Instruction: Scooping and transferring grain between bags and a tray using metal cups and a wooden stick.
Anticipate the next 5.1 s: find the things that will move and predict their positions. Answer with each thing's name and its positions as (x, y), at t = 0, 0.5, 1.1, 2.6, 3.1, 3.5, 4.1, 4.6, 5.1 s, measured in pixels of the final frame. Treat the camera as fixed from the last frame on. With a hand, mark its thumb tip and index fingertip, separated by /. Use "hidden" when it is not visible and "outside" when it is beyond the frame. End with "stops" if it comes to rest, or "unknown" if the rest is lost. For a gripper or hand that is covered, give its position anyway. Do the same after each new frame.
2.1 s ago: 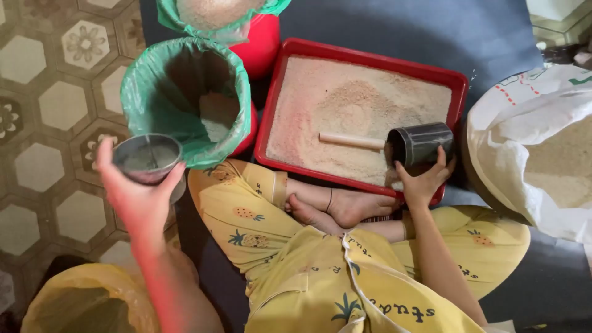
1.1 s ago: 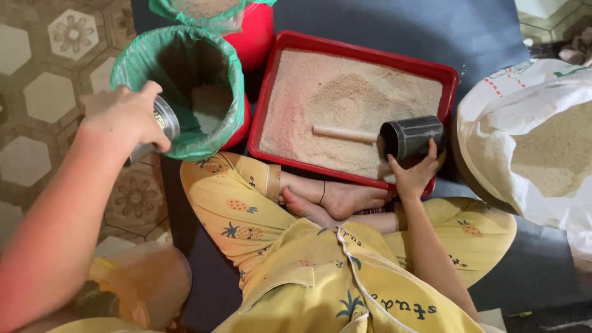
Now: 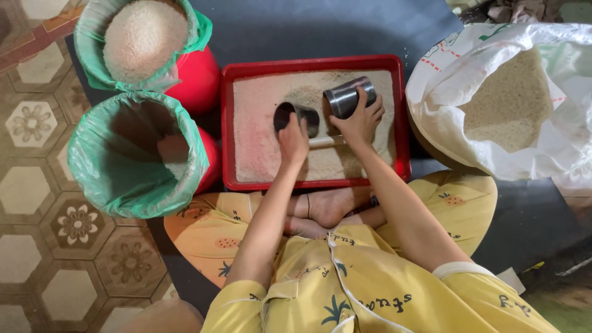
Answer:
small shiny metal cup: (297, 120) (297, 112) (305, 120) (305, 120) (298, 120) (185, 176) (123, 219) (84, 194) (125, 169)
large dark metal cup: (351, 97) (361, 129) (355, 83) (374, 127) stops
pale wooden stick: (324, 142) (324, 142) (316, 153) stops
left hand: (305, 119)/(302, 119) (314, 117)/(312, 113) (309, 148)/(307, 139) (322, 139)/(314, 127) (316, 133)/(283, 101) (215, 184)/(134, 156) (151, 208)/(86, 180) (109, 204)/(74, 148) (152, 182)/(116, 116)
right hand: (330, 115)/(359, 87) (344, 145)/(377, 118) (340, 119)/(362, 84) (356, 150)/(384, 123) (355, 152)/(381, 125) (369, 144)/(383, 126) stops

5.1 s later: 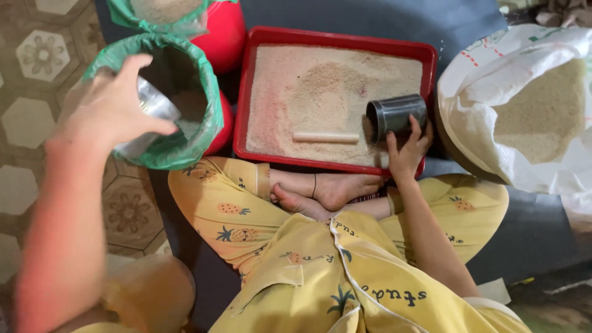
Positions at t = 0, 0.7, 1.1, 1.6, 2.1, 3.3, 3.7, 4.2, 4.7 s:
small shiny metal cup: (146, 117) (315, 101) (320, 113) (320, 89) (328, 101) (328, 101) (328, 101) (327, 100) (282, 112)
large dark metal cup: (397, 117) (397, 89) (374, 102) (387, 118) (396, 73) (389, 119) stops
pale wooden stick: (326, 137) (326, 137) (326, 137) (326, 137) (331, 136) (333, 92) (337, 98) (325, 132) (325, 132)
left hand: (171, 134)/(144, 59) (320, 104)/(305, 94) (326, 109)/(312, 104) (336, 100)/(333, 94) (331, 120)/(326, 106) (328, 96)/(330, 82) (333, 102)/(334, 92) (340, 122)/(334, 80) (300, 131)/(261, 85)
right hand: (390, 136)/(411, 117) (372, 108)/(402, 82) (352, 118)/(382, 94) (375, 127)/(410, 113) (366, 103)/(405, 70) (367, 140)/(393, 115) (369, 140)/(400, 118) (369, 140)/(399, 118) (366, 137)/(397, 115)

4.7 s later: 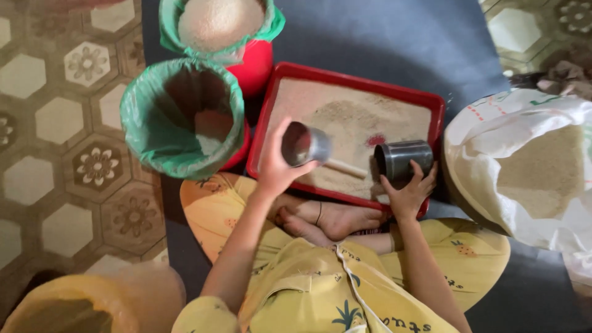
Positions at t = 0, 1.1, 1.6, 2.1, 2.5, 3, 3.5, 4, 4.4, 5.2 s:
small shiny metal cup: (305, 145) (153, 153) (133, 124) (325, 116) (320, 127) (340, 137) (352, 131) (355, 136) stops
large dark metal cup: (404, 160) (402, 162) (403, 162) (408, 157) (407, 141) (387, 139) (410, 150) (402, 107) (399, 114) (410, 152)
pale wooden stick: (339, 166) (339, 166) (339, 166) (339, 166) (339, 166) (339, 166) (339, 166) (343, 165) (347, 170) (355, 116)
left hand: (319, 164)/(289, 119) (168, 173)/(161, 114) (145, 142)/(126, 85) (340, 122)/(317, 91) (324, 128)/(314, 128) (343, 135)/(331, 128) (359, 147)/(360, 140) (339, 163)/(340, 154) (343, 173)/(345, 160) (354, 121)/(355, 111)
right hand: (379, 176)/(411, 160) (381, 179)/(411, 163) (382, 179)/(412, 164) (385, 174)/(416, 157) (379, 148)/(413, 136) (368, 146)/(400, 133) (393, 159)/(429, 146) (380, 139)/(402, 110) (383, 142)/(397, 116) (382, 165)/(416, 148)

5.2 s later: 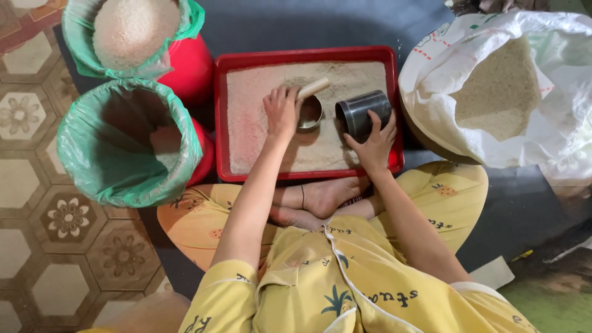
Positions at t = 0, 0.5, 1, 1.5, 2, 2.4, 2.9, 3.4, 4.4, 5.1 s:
small shiny metal cup: (308, 113) (304, 114) (292, 112) (115, 221) (102, 203) (123, 185) (261, 139) (478, 130) hidden hidden
large dark metal cup: (364, 115) (363, 115) (362, 116) (361, 116) (357, 118) (356, 119) (367, 101) stops
pale wooden stick: (303, 93) (307, 145) (307, 145) (307, 145) (307, 145) (307, 145) (307, 145) (307, 145) (309, 137) (309, 135)
left hand: (305, 98)/(302, 88) (321, 130)/(299, 98) (310, 126)/(272, 92) (146, 212)/(67, 207) (132, 188)/(82, 161) (149, 182)/(122, 160) (276, 167)/(233, 102) (380, 169)/(371, 122) (297, 149)/(288, 139) (296, 148)/(287, 139)
right hand: (343, 135)/(370, 109) (342, 137)/(369, 111) (341, 138)/(367, 113) (342, 137)/(368, 114) (343, 140)/(365, 116) (340, 140)/(364, 113) (325, 160)/(326, 133) (474, 147)/(506, 111) (472, 80)/(452, 72) (478, 90)/(463, 77)

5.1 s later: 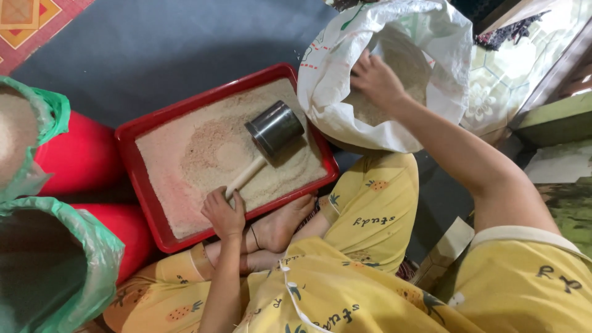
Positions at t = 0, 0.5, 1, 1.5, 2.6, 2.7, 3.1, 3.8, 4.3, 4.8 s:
small shiny metal cup: hidden (387, 99) (358, 98) (392, 65) (222, 128) (230, 124) (416, 75) (366, 103) (370, 88) (370, 75)
pale wooden stick: (244, 176) (244, 176) (240, 180) (236, 185) (244, 185) (246, 184) (240, 186) stops
left hand: (237, 192)/(225, 187) (237, 192)/(226, 189) (234, 192)/(224, 188) (222, 201)/(214, 188) (231, 201)/(224, 192) (232, 203)/(226, 191) (229, 204)/(224, 192) (228, 204)/(222, 193) (231, 203)/(222, 192) (244, 198)/(231, 189)
right hand: (377, 79)/(360, 72) (373, 110)/(398, 83) (357, 80)/(359, 88) (420, 74)/(397, 63) (242, 149)/(209, 143) (245, 149)/(218, 138) (392, 84)/(428, 58) (349, 106)/(358, 88) (389, 80)/(385, 81) (412, 79)/(373, 48)

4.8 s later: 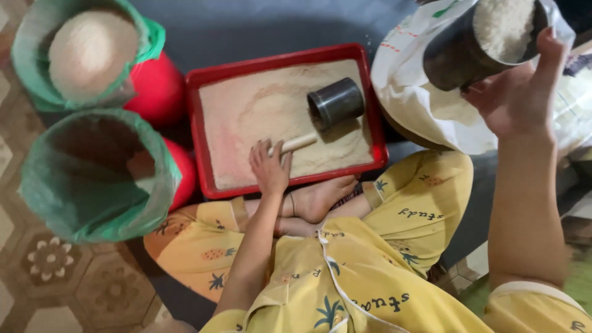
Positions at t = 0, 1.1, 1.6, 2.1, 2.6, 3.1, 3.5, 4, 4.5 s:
small shiny metal cup: (486, 39) (304, 74) (538, 49) (445, 61) (436, 99) (476, 66) (505, 35) (333, 81) (300, 91)
left hand: (292, 153)/(281, 142) (299, 162)/(283, 149) (298, 158)/(283, 150) (299, 160)/(285, 151) (301, 161)/(284, 153) (301, 161)/(283, 154) (301, 159)/(286, 153) (298, 158)/(294, 145) (299, 160)/(295, 150)
right hand: (548, 42)/(491, 15) (293, 105)/(297, 87) (500, 69)/(557, 49) (429, 82)/(442, 42) (425, 96)/(432, 80) (504, 63)/(493, 62) (547, 41)/(515, 11) (318, 100)/(342, 67) (299, 124)/(291, 92)

